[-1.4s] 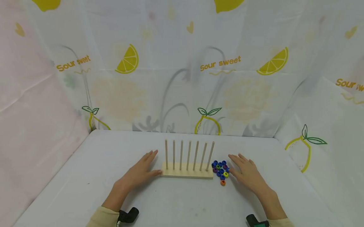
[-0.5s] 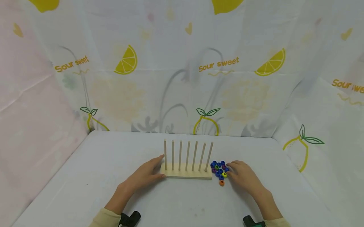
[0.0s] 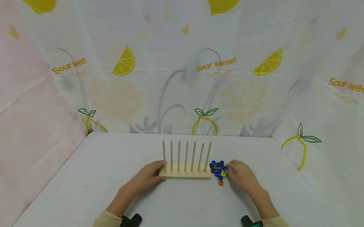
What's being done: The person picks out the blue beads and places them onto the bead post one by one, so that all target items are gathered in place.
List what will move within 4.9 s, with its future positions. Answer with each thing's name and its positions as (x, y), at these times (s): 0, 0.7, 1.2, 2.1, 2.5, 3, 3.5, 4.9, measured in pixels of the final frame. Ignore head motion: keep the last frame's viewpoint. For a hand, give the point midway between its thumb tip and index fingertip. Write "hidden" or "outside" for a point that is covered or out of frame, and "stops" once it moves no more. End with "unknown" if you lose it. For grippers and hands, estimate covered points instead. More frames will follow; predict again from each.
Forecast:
blue bead: (226, 169) (227, 170) (228, 171) (229, 168) (229, 163) (226, 154) (223, 149) (213, 138)
right hand: (223, 170) (224, 172) (224, 174) (225, 171) (225, 164) (222, 155) (219, 149) (209, 139)

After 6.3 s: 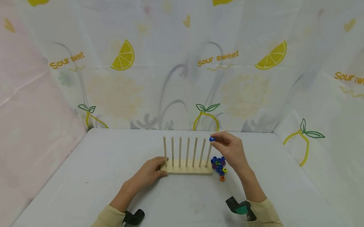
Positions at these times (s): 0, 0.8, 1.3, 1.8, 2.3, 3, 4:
blue bead: (212, 139) (210, 144) (210, 147) (209, 153) (207, 156) (207, 160) (206, 165)
right hand: (208, 141) (207, 146) (206, 149) (205, 155) (204, 159) (204, 163) (203, 167)

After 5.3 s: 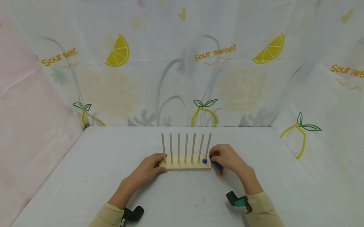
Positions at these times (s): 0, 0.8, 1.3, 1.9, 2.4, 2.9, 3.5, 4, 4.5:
right hand: (208, 158) (216, 152) (219, 152) (219, 154) (220, 154) (219, 155) (220, 154) (218, 153) (218, 151)

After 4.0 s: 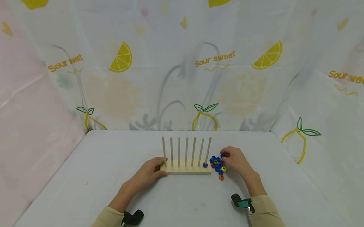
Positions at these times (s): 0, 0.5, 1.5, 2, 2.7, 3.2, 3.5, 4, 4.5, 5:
blue bead: (222, 156) (222, 153) (219, 147) (218, 145) (217, 139) (215, 137) (215, 136) (212, 136) (211, 137) (210, 138)
right hand: (219, 157) (219, 154) (214, 148) (214, 146) (213, 140) (211, 138) (211, 137) (208, 137) stops

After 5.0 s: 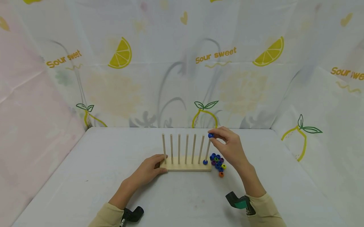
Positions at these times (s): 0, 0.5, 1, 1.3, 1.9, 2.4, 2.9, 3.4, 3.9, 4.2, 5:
blue bead: (210, 136) (210, 136) (210, 137) (209, 138) (208, 142) (207, 146) (207, 150) (206, 154) (206, 156) (206, 158) (205, 160)
right hand: (206, 136) (206, 137) (205, 139) (205, 140) (205, 145) (204, 148) (203, 152) (203, 156) (202, 159) stops

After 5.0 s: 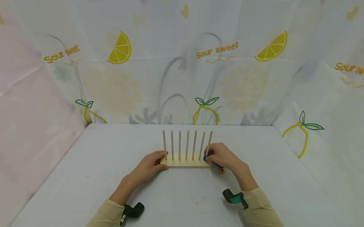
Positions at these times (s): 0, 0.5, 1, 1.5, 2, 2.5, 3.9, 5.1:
blue bead: (213, 154) (213, 154) (213, 154) (213, 154) (213, 154) (212, 154) (213, 151) (214, 140)
right hand: (203, 158) (203, 158) (206, 155) (209, 152) (209, 152) (209, 154) (207, 154) (210, 142)

